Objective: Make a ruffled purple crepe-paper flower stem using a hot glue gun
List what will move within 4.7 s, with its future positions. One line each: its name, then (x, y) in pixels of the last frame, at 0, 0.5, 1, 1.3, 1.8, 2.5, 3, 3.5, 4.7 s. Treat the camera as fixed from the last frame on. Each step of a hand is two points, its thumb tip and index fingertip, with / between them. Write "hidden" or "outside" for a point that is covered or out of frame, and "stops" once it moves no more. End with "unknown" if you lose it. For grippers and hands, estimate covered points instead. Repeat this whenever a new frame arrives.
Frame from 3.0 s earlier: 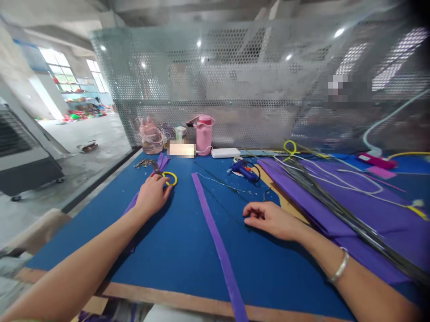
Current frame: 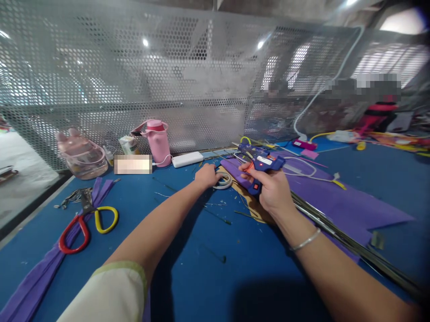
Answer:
single purple crepe-paper strip: (147, 309) (147, 309) outside outside (184, 303) (166, 319) outside stops
blue hot glue gun: (263, 165) (271, 161) (232, 176) (204, 207) (205, 217) (206, 226) (198, 235) (197, 241) (196, 242)
white tape roll: (222, 180) (194, 174) (190, 175) stops
left hand: (220, 175)/(217, 170) (192, 171)/(189, 165) outside/(169, 316) outside outside/(208, 315) outside outside/(168, 288) outside/(165, 284) outside/(167, 285)
right hand: (249, 168)/(248, 166) (254, 164)/(257, 162) (221, 187)/(219, 183) (199, 221)/(200, 212) (201, 231)/(203, 224) (205, 242)/(206, 226) (196, 245)/(201, 249) (193, 250)/(193, 244) (194, 252)/(190, 239)

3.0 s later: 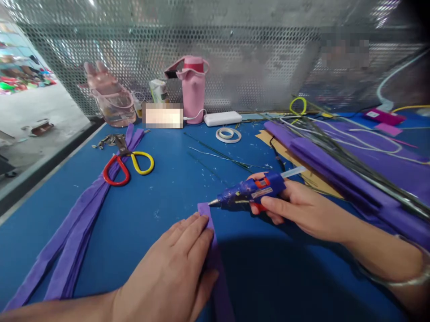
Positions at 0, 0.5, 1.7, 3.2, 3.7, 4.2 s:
single purple crepe-paper strip: (216, 264) (214, 261) (215, 261) (213, 252) outside outside
blue hot glue gun: (254, 191) (255, 196) (253, 197) (246, 143) stops
left hand: (209, 267)/(218, 233) (209, 262)/(213, 230) (213, 265)/(215, 232) (215, 273)/(213, 230) (233, 292)/(211, 243) (238, 317)/(219, 269)
right hand: (258, 199)/(255, 205) (252, 203)/(244, 200) (253, 205)/(242, 193) (253, 146)/(241, 142) unknown

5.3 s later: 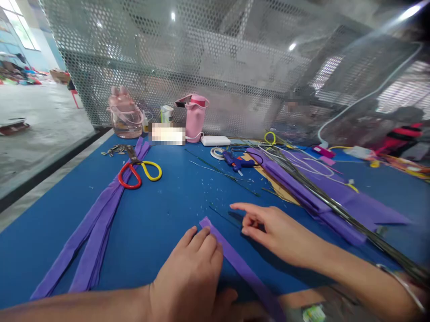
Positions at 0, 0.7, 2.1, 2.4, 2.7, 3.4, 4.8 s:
single purple crepe-paper strip: (245, 271) (251, 281) (246, 271) (243, 266) (243, 264) (247, 262) (256, 274)
thin green stem wire: (232, 222) (258, 213) (218, 226) (212, 225) (211, 224) (217, 212) (291, 233)
left hand: (232, 291)/(224, 256) (220, 246)/(215, 255) (217, 258)/(219, 257) (219, 258)/(221, 256) (216, 249)/(219, 250) (221, 220)/(227, 214) (221, 226)/(235, 205)
right hand: (242, 221)/(228, 206) (295, 196)/(296, 187) (229, 226)/(215, 227) (223, 225)/(212, 233) (224, 227)/(215, 237) (236, 217)/(222, 217) (232, 221)/(234, 229)

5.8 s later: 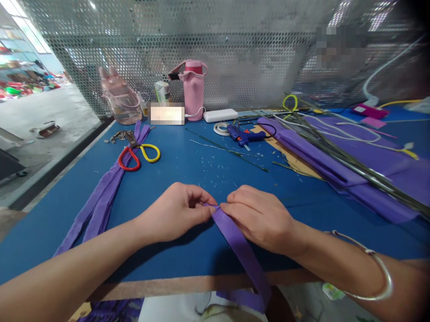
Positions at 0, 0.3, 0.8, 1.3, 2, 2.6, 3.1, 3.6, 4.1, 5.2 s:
single purple crepe-paper strip: (247, 258) (231, 253) (219, 248) (215, 235) (217, 242) (219, 245) stops
blue hot glue gun: (243, 135) (243, 135) (243, 135) (238, 136) (262, 118) (243, 179) (242, 179) (239, 179) (241, 180) (239, 139)
thin green stem wire: (230, 198) (215, 196) (232, 197) (256, 205) (264, 209) hidden hidden hidden hidden (222, 197)
left hand: (217, 211)/(219, 212) (205, 197)/(212, 200) (201, 194)/(206, 198) (199, 193)/(207, 194) (202, 195)/(207, 194) (202, 197)/(205, 193) (203, 197)/(206, 192) (202, 198)/(205, 193) (203, 197)/(206, 193) (199, 184)/(202, 190)
right hand: (225, 209)/(226, 217) (221, 203)/(216, 202) (224, 190)/(219, 186) (252, 139)/(240, 133) (259, 131)/(251, 123) (243, 182)/(245, 188) (243, 183)/(245, 189) (242, 182)/(244, 189) (242, 184)/(249, 191) (228, 192)/(209, 168)

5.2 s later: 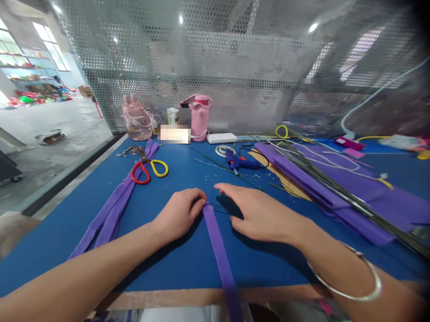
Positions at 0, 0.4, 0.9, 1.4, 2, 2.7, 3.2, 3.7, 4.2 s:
single purple crepe-paper strip: (222, 259) (229, 259) (230, 263) (229, 266) (235, 264) (234, 266) (241, 264) (238, 271) (223, 275)
thin green stem wire: (225, 213) (296, 234) (294, 236) (287, 226) hidden hidden (230, 214) (256, 221) (280, 228)
left hand: (206, 200)/(208, 205) (209, 201)/(210, 200) (208, 213)/(215, 204) (213, 204)/(207, 212) (217, 210)/(211, 213) (217, 208)/(214, 220) (209, 221)/(214, 223) (211, 211)/(211, 223) (203, 207)/(208, 212)
right hand: (231, 208)/(214, 186) (214, 207)/(212, 209) (214, 212)/(216, 215) (217, 212)/(218, 211) (221, 212)/(220, 217) (225, 219)/(219, 220) (219, 211)/(220, 212) (216, 214)/(215, 221) (215, 211)/(214, 204)

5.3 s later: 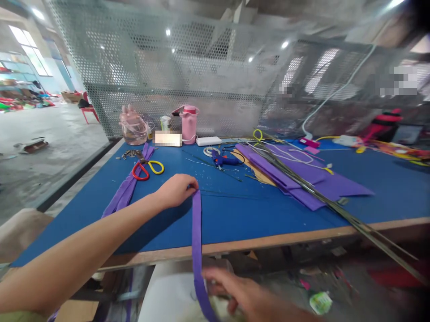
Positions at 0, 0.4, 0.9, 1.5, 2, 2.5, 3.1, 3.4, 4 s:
single purple crepe-paper strip: (197, 250) (210, 240) (206, 226) (208, 230) (208, 229) (208, 230) (207, 230) (205, 225) (206, 226)
blue hot glue gun: (224, 160) (224, 160) (218, 157) (225, 176) (218, 181) (219, 184) (219, 184) (232, 158) (218, 156)
thin green stem wire: (225, 196) (222, 190) (222, 188) (214, 190) hidden hidden hidden (225, 190) (222, 188)
left hand: (193, 190)/(196, 192) (191, 192)/(193, 195) (189, 192)/(197, 195) (190, 192)/(194, 194) (190, 193)/(194, 195) (190, 193)/(194, 196) (185, 192)/(195, 195) (183, 194)/(195, 195) (191, 191)/(195, 193)
right hand: outside/(204, 270) (231, 175)/(239, 189) (218, 160)/(218, 155) (227, 174)/(226, 183) (220, 181)/(223, 190) (221, 184)/(216, 185) (221, 185)/(220, 190) (234, 162)/(227, 157) (222, 160)/(216, 152)

